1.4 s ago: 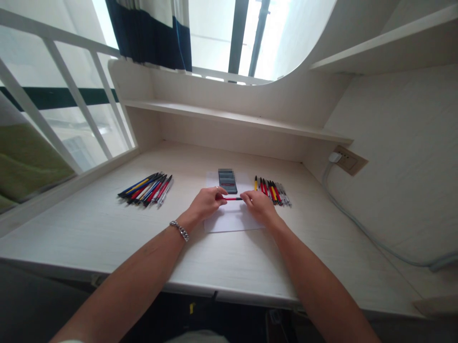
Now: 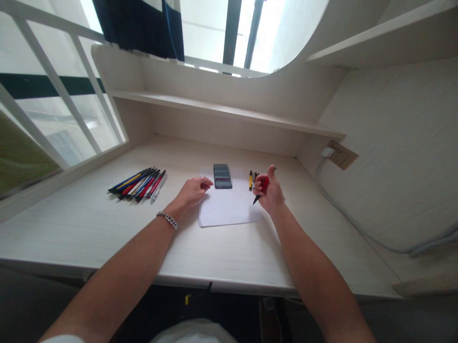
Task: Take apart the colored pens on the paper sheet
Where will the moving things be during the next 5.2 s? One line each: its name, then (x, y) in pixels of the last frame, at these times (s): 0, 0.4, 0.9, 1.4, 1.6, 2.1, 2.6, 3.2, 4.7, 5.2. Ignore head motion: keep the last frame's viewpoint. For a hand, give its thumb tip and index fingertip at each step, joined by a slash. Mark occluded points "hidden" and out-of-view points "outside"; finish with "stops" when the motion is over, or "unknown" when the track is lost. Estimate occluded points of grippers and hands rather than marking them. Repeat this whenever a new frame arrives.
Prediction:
red pen with black grip: (263, 187) (244, 191) (232, 191) (218, 190) (219, 189) (229, 186) (230, 185) (221, 191) (283, 191) (282, 190)
left hand: (208, 189)/(213, 186) (201, 199)/(209, 189) (201, 205)/(209, 189) (201, 205)/(209, 190) (201, 205)/(208, 190) (212, 195)/(214, 187) (216, 192)/(216, 192) (211, 188)/(212, 180) (210, 191)/(211, 188) (156, 175)/(157, 174)
right hand: (273, 163)/(259, 180) (252, 171)/(242, 187) (220, 192)/(221, 193) (209, 195)/(209, 196) (209, 195)/(209, 196) (216, 180)/(216, 187) (242, 168)/(239, 178) (227, 194)/(227, 199) (281, 190)/(282, 192) (241, 194)/(238, 195)

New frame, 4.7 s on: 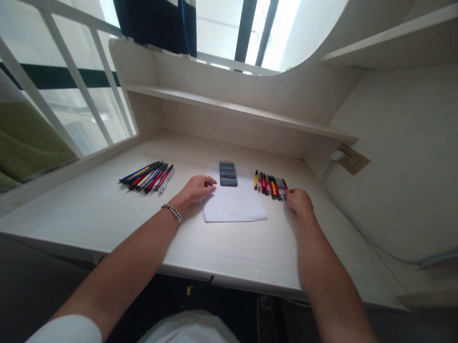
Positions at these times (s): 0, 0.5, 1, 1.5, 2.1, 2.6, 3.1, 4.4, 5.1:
blue pen barrel: hidden hidden (146, 169) (225, 185) (231, 193) (228, 192) (230, 190) stops
left hand: (216, 188)/(217, 185) (165, 168)/(165, 167) (148, 174)/(146, 174) (219, 186)/(220, 187) (221, 189)/(222, 188) (220, 186)/(221, 187) (227, 191)/(228, 190) stops
right hand: (287, 191)/(287, 193) (247, 192)/(243, 193) (242, 195)/(238, 196) (255, 190)/(252, 191) (250, 191)/(246, 191) (243, 194)/(240, 195) (241, 189)/(239, 194) (242, 187)/(241, 195) (239, 191)/(240, 189)

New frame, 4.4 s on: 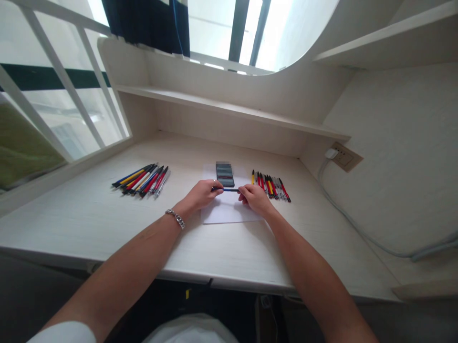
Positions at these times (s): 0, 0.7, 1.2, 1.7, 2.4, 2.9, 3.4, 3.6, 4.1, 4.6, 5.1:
blue pen barrel: (227, 190) (227, 189) (226, 189) (226, 190) (223, 191) (211, 184) (212, 186) (215, 188) (209, 184) (211, 186) (217, 191)
black pen grip section: hidden hidden hidden hidden (241, 190) (242, 191) (231, 194) stops
thin ink refill: hidden hidden hidden hidden hidden (223, 187) (225, 187) (228, 188) (236, 192) (230, 197) (230, 197)
left hand: (223, 191)/(224, 191) (223, 191)/(224, 191) (223, 190)/(225, 191) (224, 191)/(225, 191) (217, 197)/(230, 191) (208, 192)/(218, 184) (218, 188)/(220, 187) (221, 190)/(222, 190) (215, 186)/(216, 186) (217, 188)/(218, 188) (222, 194)/(225, 194)
right hand: (239, 188)/(238, 196) (235, 191)/(236, 190) (237, 189)/(237, 188) (237, 189)/(237, 192) (237, 193)/(235, 190) (241, 192)/(238, 190) (234, 190)/(232, 186) (235, 189)/(231, 188) (239, 193)/(237, 194) (236, 194)/(233, 194) (236, 192)/(232, 195)

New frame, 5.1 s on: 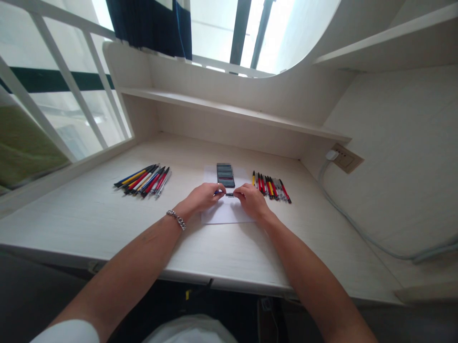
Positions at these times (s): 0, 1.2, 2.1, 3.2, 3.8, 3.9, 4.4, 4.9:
blue pen barrel: (218, 191) (217, 188) (223, 194) (227, 192) (229, 205) (229, 204) (228, 205) (231, 195)
left hand: (223, 194)/(225, 194) (224, 192)/(227, 189) (228, 199)/(231, 199) (229, 194)/(229, 193) (226, 206)/(226, 205) (226, 204)/(226, 204) (218, 191)/(218, 195) (230, 198)/(231, 199)
right hand: (236, 193)/(232, 195) (237, 191)/(234, 194) (226, 198)/(226, 199) (231, 194)/(229, 191) (239, 205)/(236, 205) (239, 206)/(236, 204) (241, 206)/(239, 205) (237, 194)/(235, 191)

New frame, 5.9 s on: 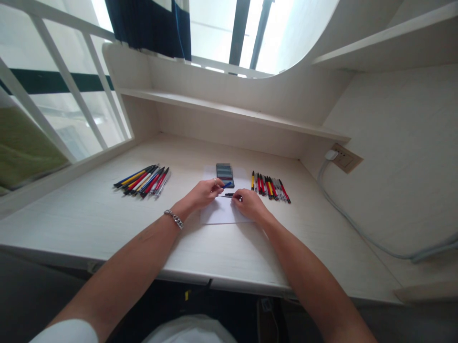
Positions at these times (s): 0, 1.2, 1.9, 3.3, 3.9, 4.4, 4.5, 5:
thin ink refill: (229, 197) (233, 198) (233, 198) (239, 181) (238, 188) (237, 178) stops
right hand: (234, 199)/(231, 201) (238, 186)/(239, 186) (233, 189)/(234, 187) (251, 185)/(245, 185) (243, 185)/(240, 184) (240, 187)/(239, 190) (237, 194)/(235, 195) (238, 196)/(235, 198)

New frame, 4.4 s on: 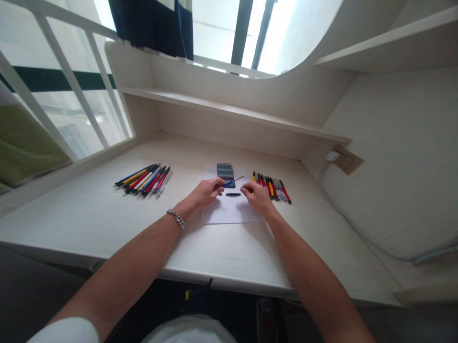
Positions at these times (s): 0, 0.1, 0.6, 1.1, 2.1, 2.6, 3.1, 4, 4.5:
black pen grip section: (233, 194) (233, 194) (232, 192) (233, 193) (233, 193) (233, 193) (233, 193) (233, 193) (252, 183)
thin ink refill: (238, 178) (239, 178) (239, 180) (241, 183) (241, 187) (242, 186) (243, 185) (240, 182) (239, 182)
right hand: (241, 187)/(240, 190) (238, 194)/(236, 195) (239, 196)/(236, 198) (256, 181)/(252, 181) (253, 185)/(245, 186) (248, 183)/(246, 180) (247, 182)/(247, 180) (233, 194)/(231, 192) (253, 185)/(250, 182)

